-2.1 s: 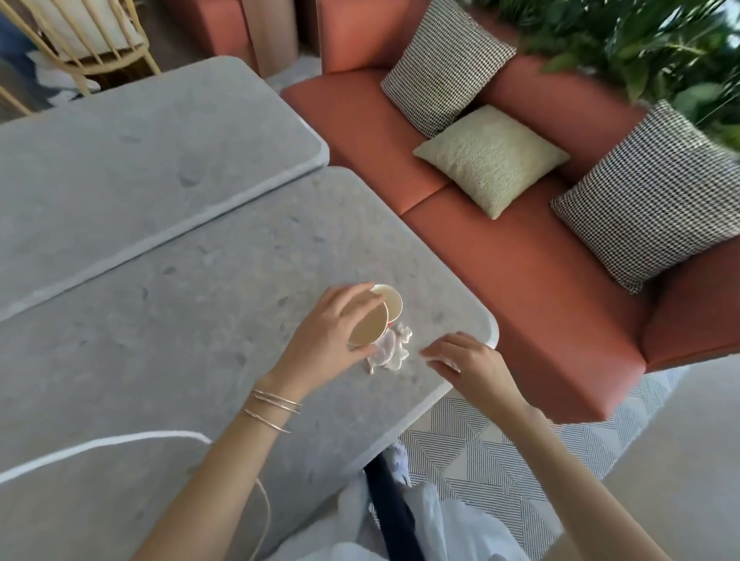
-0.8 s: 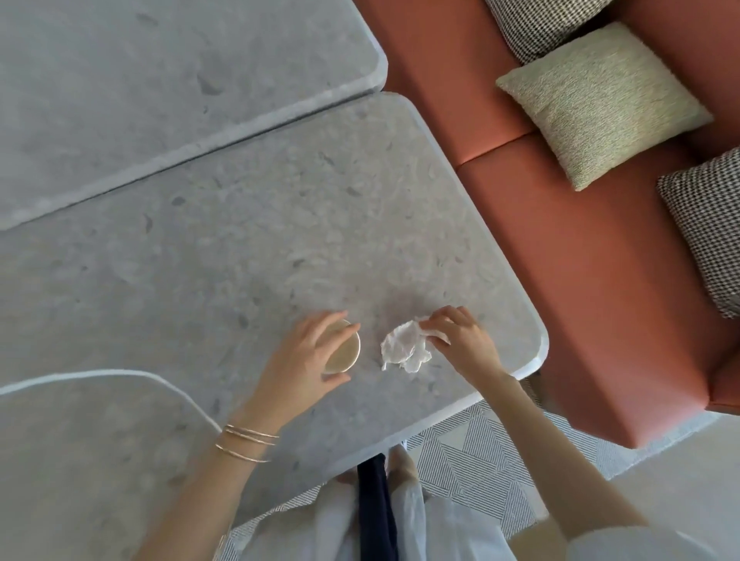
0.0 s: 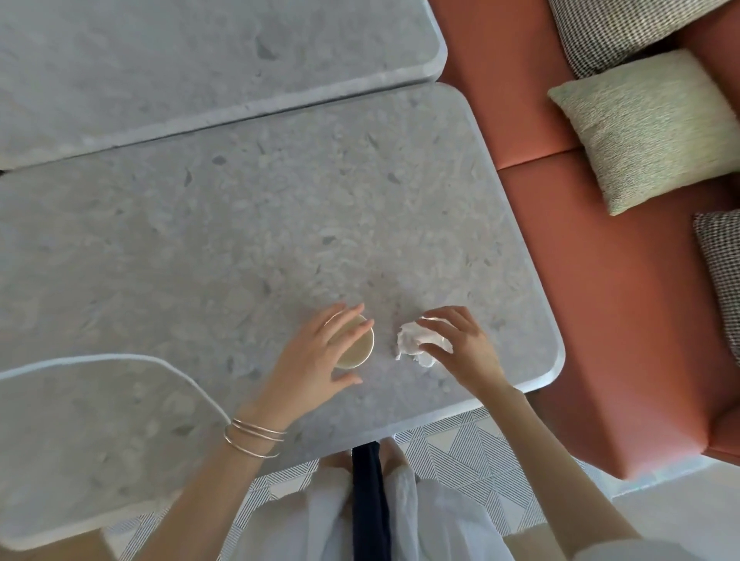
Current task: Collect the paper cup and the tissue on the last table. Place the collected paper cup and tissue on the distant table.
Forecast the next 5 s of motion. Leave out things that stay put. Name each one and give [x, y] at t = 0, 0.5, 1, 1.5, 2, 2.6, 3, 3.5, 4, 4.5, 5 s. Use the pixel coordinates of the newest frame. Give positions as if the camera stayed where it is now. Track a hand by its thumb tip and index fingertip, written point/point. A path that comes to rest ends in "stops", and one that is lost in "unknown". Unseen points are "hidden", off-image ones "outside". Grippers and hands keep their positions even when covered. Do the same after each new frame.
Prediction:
paper cup: [351, 342] [348, 345] [357, 372] [374, 387] [343, 432] outside outside outside outside hidden hidden
crumpled white tissue: [421, 341] [419, 348] [425, 354] [423, 358] [407, 366] outside outside outside outside hidden hidden
left hand: [360, 381]/[368, 322] [352, 379]/[360, 318] [372, 406]/[362, 345] [393, 414]/[374, 357] [371, 448]/[333, 403] outside outside outside outside unknown
right hand: [421, 347]/[421, 322] [416, 364]/[411, 341] [438, 360]/[429, 348] [431, 366]/[428, 360] [414, 371]/[404, 361] outside outside outside outside unknown

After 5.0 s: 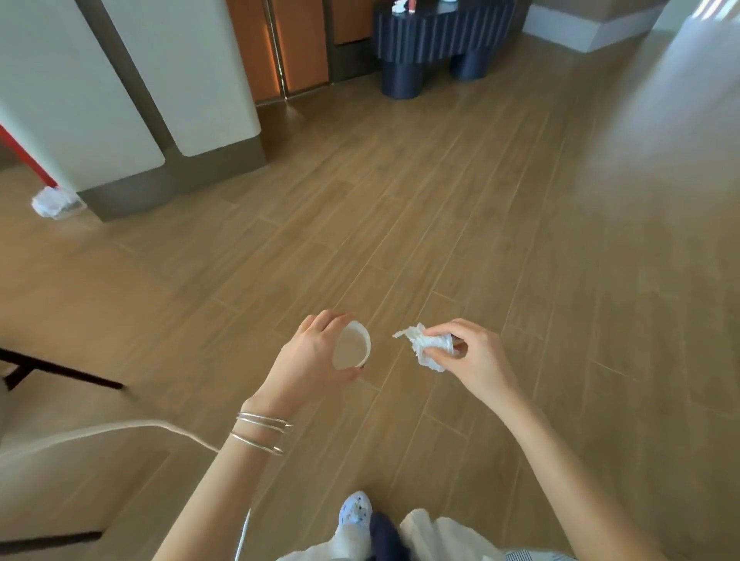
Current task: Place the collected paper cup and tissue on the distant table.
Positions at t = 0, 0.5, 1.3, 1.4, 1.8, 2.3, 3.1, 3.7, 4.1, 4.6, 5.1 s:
paper cup: [349, 345] [363, 250] [391, 141] [390, 128] [381, 88] [399, 66] [418, 29] [415, 9] outside outside outside
crumpled white tissue: [428, 346] [422, 253] [434, 138] [430, 127] [414, 89] [429, 62] [442, 25] [436, 7] outside outside outside
left hand: [362, 370]/[352, 315] [372, 267]/[366, 230] [399, 152]/[394, 128] [396, 139]/[392, 116] [385, 97]/[382, 79] [405, 72]/[401, 59] [423, 33]/[420, 23] [419, 13]/[415, 4] outside outside outside
right hand: [428, 351]/[426, 338] [419, 258]/[419, 247] [433, 140]/[433, 134] [429, 129]/[429, 124] [415, 92]/[414, 86] [428, 64]/[428, 60] [442, 26]/[441, 23] [436, 8]/[435, 5] outside outside outside

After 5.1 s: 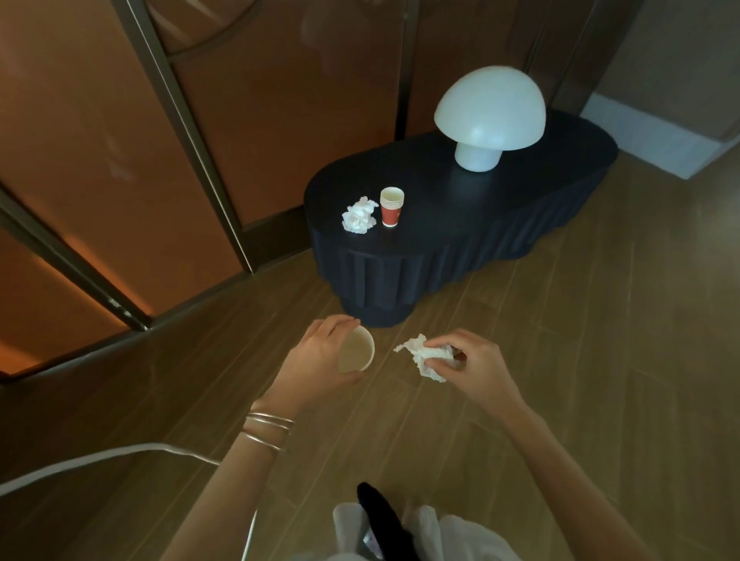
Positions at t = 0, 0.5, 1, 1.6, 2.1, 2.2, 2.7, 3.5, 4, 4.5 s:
paper cup: [354, 349] [360, 252] [353, 202] [323, 184] [328, 200] [328, 201] [330, 204] [365, 163] [394, 178] [391, 193]
crumpled white tissue: [428, 356] [419, 245] [395, 198] [354, 187] [354, 214] [353, 216] [355, 205] [359, 198] stops
left hand: [365, 371]/[357, 319] [372, 267]/[362, 232] [363, 215]/[354, 187] [330, 192]/[325, 172] [334, 207]/[330, 190] [335, 207]/[330, 191] [337, 210]/[333, 194] [374, 174]/[368, 148] [401, 187]/[391, 167] [399, 201]/[390, 182]
right hand: [429, 363]/[426, 347] [420, 248]/[418, 238] [396, 199]/[393, 193] [355, 189]/[355, 183] [355, 213]/[356, 209] [354, 215]/[356, 211] [354, 211]/[357, 200] [402, 197]/[406, 188] [419, 195]/[419, 185] [420, 203]/[420, 184]

